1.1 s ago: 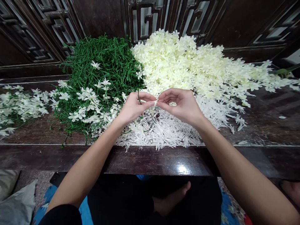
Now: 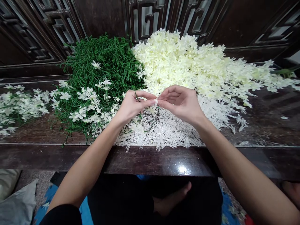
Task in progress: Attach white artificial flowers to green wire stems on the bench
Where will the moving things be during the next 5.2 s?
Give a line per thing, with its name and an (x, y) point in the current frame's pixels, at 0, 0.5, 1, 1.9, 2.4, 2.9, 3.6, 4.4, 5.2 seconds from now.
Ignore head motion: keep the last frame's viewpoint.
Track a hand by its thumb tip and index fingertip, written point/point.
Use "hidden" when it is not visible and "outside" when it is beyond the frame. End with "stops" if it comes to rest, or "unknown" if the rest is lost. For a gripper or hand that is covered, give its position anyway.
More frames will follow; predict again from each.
green wire stem: (136, 96) (137, 96) (157, 98) (156, 99) (156, 102) (156, 102) (157, 102) (157, 97) (159, 100)
white artificial flower: (156, 101) (158, 99) (164, 95) (162, 97) (161, 99) (160, 100) (160, 100) (161, 96) (162, 98)
left hand: (158, 103)/(156, 100) (159, 103)/(156, 100) (159, 99)/(157, 105) (155, 99)/(155, 106) (155, 102)/(153, 110) (155, 102)/(157, 109) (154, 101)/(157, 108) (156, 97)/(156, 106) (155, 101)/(160, 104)
right hand: (153, 106)/(160, 98) (155, 106)/(156, 104) (156, 103)/(161, 101) (156, 100)/(162, 100) (157, 103)/(160, 104) (158, 105)/(160, 106) (159, 103)/(157, 104) (158, 101)/(162, 99) (157, 105)/(162, 103)

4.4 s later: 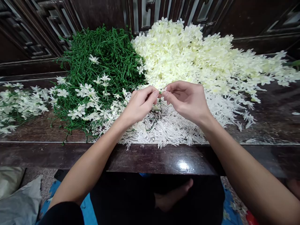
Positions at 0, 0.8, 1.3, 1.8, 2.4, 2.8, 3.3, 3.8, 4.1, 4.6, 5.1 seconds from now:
green wire stem: (159, 93) (161, 96) (164, 98) (141, 77) (144, 96) (141, 92) (141, 90) stops
white artificial flower: (163, 92) (164, 94) (167, 96) (140, 70) hidden hidden hidden hidden hidden hidden hidden
white artificial flower: (157, 108) (157, 108) (157, 108) (155, 108) (158, 95) (150, 88) (150, 87) (150, 88) stops
left hand: (158, 92)/(158, 102) (156, 97)/(162, 100) (154, 98)/(162, 102) (144, 76)/(144, 84) (159, 98)/(158, 99) (154, 92)/(153, 95) stops
right hand: (160, 97)/(164, 95) (159, 101)/(164, 99) (163, 102)/(167, 102) (157, 109)/(156, 106) (158, 98)/(160, 97) (157, 106)/(153, 108) (156, 107)/(154, 110) (163, 95)/(161, 97) (160, 96)/(159, 97) (159, 97)/(158, 94) (161, 95)/(158, 94)

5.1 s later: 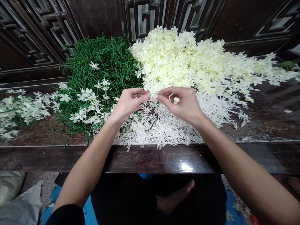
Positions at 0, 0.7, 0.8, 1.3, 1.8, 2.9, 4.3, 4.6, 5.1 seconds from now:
green wire stem: (140, 92) (141, 92) (141, 92) (141, 93) (143, 97) (141, 96) (142, 98) (145, 96) (153, 97)
white artificial flower: (150, 92) (149, 92) (149, 92) (150, 94) (154, 99) (154, 98) (159, 97) (162, 93) (160, 96)
white plastic stamen: hidden hidden (159, 105) (158, 104) (156, 101) (155, 100) (158, 99) hidden hidden
left hand: (151, 96)/(150, 97) (151, 96)/(151, 96) (151, 96)/(151, 96) (153, 97)/(151, 96) (157, 103)/(154, 104) (155, 100)/(153, 99) (159, 104)/(155, 101) (156, 102)/(155, 98) (152, 98)/(156, 99)
right hand: (159, 97)/(156, 96) (163, 111)/(160, 114) (162, 109)/(159, 112) (159, 105)/(156, 106) (158, 102)/(153, 105) (155, 103)/(154, 103) (156, 100)/(159, 100) (159, 94)/(164, 96) (157, 99)/(159, 101)

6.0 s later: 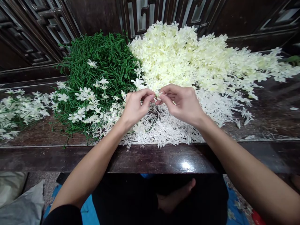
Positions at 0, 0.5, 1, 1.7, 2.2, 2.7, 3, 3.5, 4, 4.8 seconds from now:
green wire stem: (154, 99) (154, 99) (152, 91) hidden hidden hidden hidden hidden hidden hidden
green wire stem: hidden hidden hidden hidden hidden hidden (139, 89) (136, 77) (140, 84) (142, 89)
left hand: (152, 96)/(157, 100) (152, 97)/(156, 100) (152, 95)/(157, 98) (117, 66)/(128, 83) (137, 94)/(143, 82) (134, 102)/(140, 103) (136, 95)/(143, 93) (138, 76)/(138, 62) (140, 83)/(141, 73) (148, 91)/(148, 86)
right hand: (158, 98)/(156, 100) (158, 99)/(155, 102) (157, 97)/(155, 99) (165, 90)/(162, 87) (165, 93)/(162, 90) (164, 95)/(161, 92) (163, 95)/(161, 92) (154, 105)/(151, 102) (158, 103)/(152, 102) (155, 104)/(152, 102)

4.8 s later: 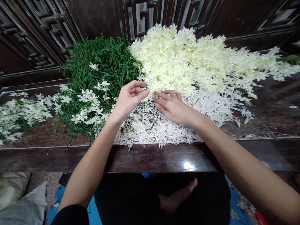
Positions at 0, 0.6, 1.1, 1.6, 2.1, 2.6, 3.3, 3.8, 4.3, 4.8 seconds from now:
white plastic stamen: hidden hidden hidden hidden hidden hidden hidden (155, 109) (157, 98) (156, 99)
left hand: (149, 92)/(148, 87) (150, 93)/(151, 92) (151, 93)/(151, 92) (154, 99)/(152, 94) (158, 100)/(156, 98) (148, 94)/(153, 92) (152, 93)/(150, 93) (153, 94)/(152, 94) (153, 95)/(153, 94) (156, 98)/(155, 98)
right hand: (155, 104)/(152, 102) (154, 105)/(151, 102) (157, 105)/(152, 101) (159, 98)/(153, 94) (156, 100)/(153, 95) (161, 97)/(155, 93) (160, 106)/(154, 106) (157, 111)/(156, 114) (158, 101)/(156, 100) (157, 101)/(156, 100)

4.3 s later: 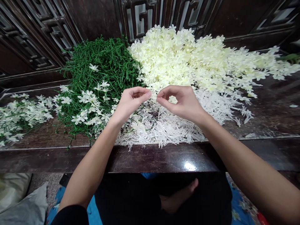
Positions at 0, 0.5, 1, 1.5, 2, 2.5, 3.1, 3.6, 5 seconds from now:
green wire stem: (142, 94) (144, 96) (144, 95) (145, 97) (144, 98) (144, 98) (147, 95) (153, 95) (155, 100)
white artificial flower: (153, 95) (154, 98) (154, 97) (155, 98) (156, 98) (155, 98) (155, 96) (159, 96) (157, 98)
left hand: (153, 95)/(152, 94) (155, 99)/(155, 98) (154, 97)/(154, 95) (157, 99)/(158, 97) (161, 101)/(159, 98) (157, 99)/(158, 96) (156, 98)/(154, 93) (154, 96)/(155, 95) (153, 99)/(154, 104)
right hand: (157, 101)/(155, 101) (157, 101)/(155, 101) (157, 100)/(156, 101) (158, 100)/(159, 99) (155, 100)/(159, 101) (153, 99)/(159, 100) (151, 101)/(155, 100) (155, 96)/(159, 96) (159, 101)/(158, 104)

